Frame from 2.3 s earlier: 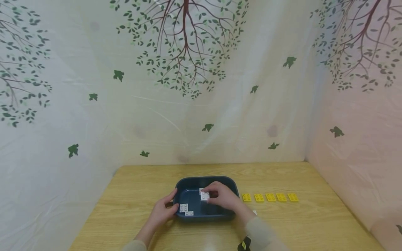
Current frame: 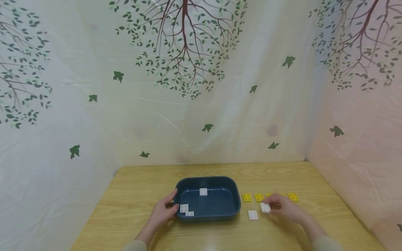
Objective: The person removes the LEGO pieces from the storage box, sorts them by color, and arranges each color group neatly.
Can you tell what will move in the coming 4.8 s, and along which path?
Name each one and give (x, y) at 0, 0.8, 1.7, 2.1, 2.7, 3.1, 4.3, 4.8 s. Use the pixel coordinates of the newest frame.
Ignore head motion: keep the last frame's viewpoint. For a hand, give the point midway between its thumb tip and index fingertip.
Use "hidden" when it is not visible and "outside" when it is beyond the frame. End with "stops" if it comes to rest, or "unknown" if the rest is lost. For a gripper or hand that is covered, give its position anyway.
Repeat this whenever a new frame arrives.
right hand: (265, 208) (266, 213) (265, 203) (254, 196) (229, 187) (215, 187) (204, 192) (204, 195)

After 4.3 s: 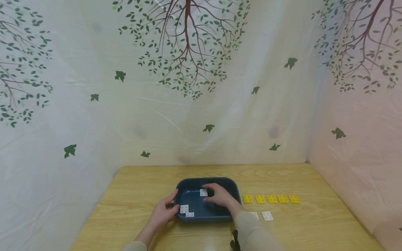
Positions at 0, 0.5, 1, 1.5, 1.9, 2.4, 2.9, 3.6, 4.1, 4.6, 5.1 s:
white square LEGO brick: (203, 192) (203, 196) (202, 197) (202, 199) (203, 201) (202, 198) (208, 194) (230, 194) (247, 198) (264, 202) (275, 205)
right hand: (204, 193) (203, 196) (203, 198) (203, 200) (203, 202) (203, 199) (210, 194) (231, 194) (248, 198) (264, 202) (276, 206)

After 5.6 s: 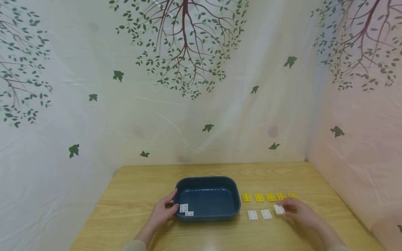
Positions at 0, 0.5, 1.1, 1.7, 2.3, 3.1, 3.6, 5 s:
right hand: (279, 210) (279, 214) (280, 212) (274, 201) (247, 194) (207, 197) (195, 202) (186, 215)

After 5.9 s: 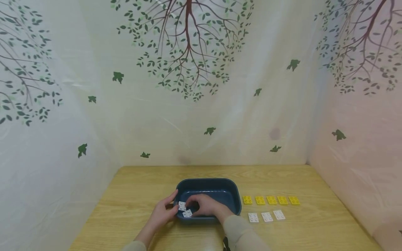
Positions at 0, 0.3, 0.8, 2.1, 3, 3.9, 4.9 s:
white square LEGO brick: (187, 213) (188, 215) (187, 217) (214, 202) (257, 204) (292, 216) (294, 223)
right hand: (189, 211) (190, 215) (190, 218) (216, 202) (259, 203) (295, 216) (296, 222)

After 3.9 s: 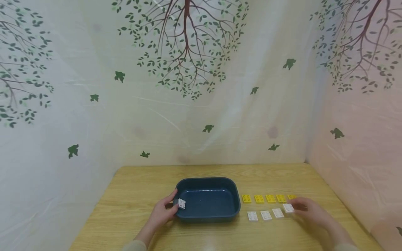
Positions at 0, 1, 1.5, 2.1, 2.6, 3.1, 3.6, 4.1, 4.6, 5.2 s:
right hand: (291, 208) (292, 214) (292, 214) (281, 197) (262, 193) (239, 187) (217, 188) (199, 193) (189, 198) (185, 198)

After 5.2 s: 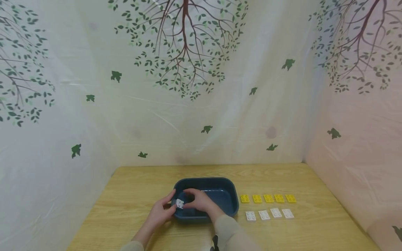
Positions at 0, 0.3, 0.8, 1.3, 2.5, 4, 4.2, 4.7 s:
white square LEGO brick: (180, 204) (180, 204) (180, 204) (183, 208) (186, 204) (251, 199) (260, 199) (283, 204)
right hand: (183, 199) (183, 202) (181, 206) (181, 209) (185, 204) (251, 199) (260, 199) (284, 203)

